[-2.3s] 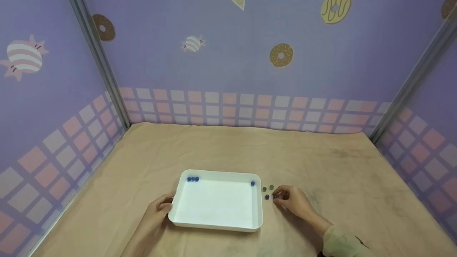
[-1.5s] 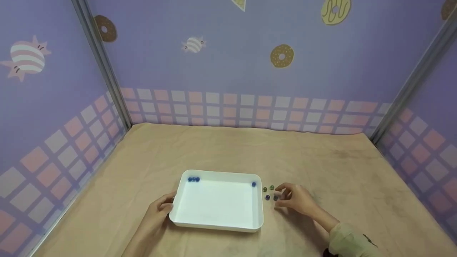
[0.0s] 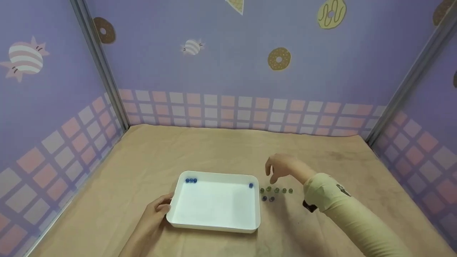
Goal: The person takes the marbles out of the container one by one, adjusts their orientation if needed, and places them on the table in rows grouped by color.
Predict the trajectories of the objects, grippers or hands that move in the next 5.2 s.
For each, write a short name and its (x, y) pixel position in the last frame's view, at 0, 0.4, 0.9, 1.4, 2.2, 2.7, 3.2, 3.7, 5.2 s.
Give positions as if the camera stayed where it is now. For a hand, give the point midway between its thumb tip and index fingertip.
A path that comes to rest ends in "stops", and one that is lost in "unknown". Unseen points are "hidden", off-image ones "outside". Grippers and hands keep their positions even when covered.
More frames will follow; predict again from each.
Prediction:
right hand: (267, 177) (256, 173) (251, 175) (249, 176) (249, 174) (248, 178) (247, 175) (254, 172) (271, 173)

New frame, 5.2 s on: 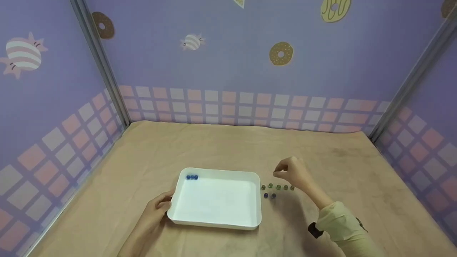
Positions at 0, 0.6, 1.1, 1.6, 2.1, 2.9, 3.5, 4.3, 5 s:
right hand: (272, 170) (276, 179) (277, 183) (278, 187) (278, 190) (278, 193) stops

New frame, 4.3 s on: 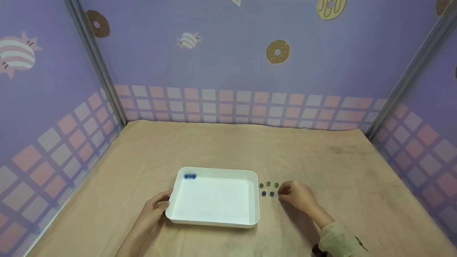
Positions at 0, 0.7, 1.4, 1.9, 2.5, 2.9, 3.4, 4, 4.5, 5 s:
right hand: (276, 192) (278, 192) (281, 190) (280, 184) (278, 176) (278, 171) (273, 166) (261, 165) (249, 165) (229, 163)

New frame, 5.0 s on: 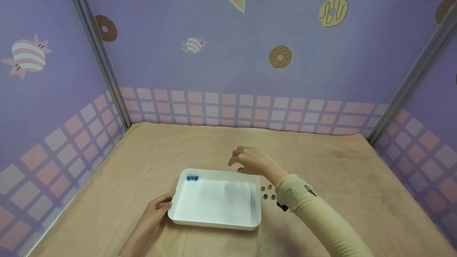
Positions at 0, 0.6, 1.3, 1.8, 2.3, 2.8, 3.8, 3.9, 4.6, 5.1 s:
blue glass marble: (196, 178) (196, 178) (196, 178) (196, 178) (198, 179) (199, 180) (200, 180) (200, 180) (208, 169) (218, 168)
right hand: (231, 166) (209, 169) (197, 173) (194, 173) (194, 172) (194, 171) (196, 173) (197, 174) (205, 165) (215, 164)

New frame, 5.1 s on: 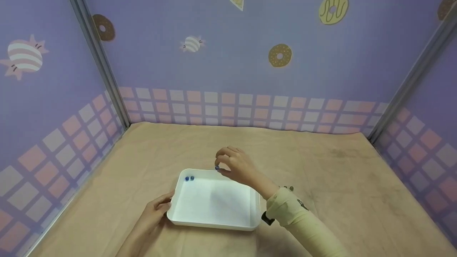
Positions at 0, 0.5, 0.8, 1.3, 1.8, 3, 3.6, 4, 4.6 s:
blue glass marble: (217, 168) (235, 169) (250, 171) (268, 179) (283, 188) (291, 197) stops
right hand: (214, 164) (233, 166) (248, 169) (266, 176) (280, 186) (289, 194) stops

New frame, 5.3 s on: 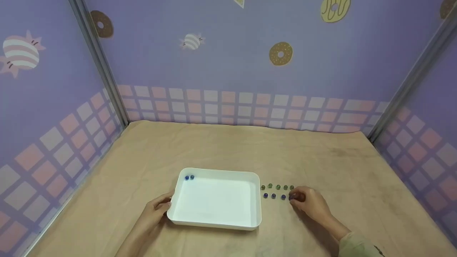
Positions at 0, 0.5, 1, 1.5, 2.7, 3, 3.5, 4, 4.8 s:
right hand: (288, 195) (287, 195) (287, 195) (287, 195) (288, 181) (287, 181) (279, 178) (262, 171) (235, 161)

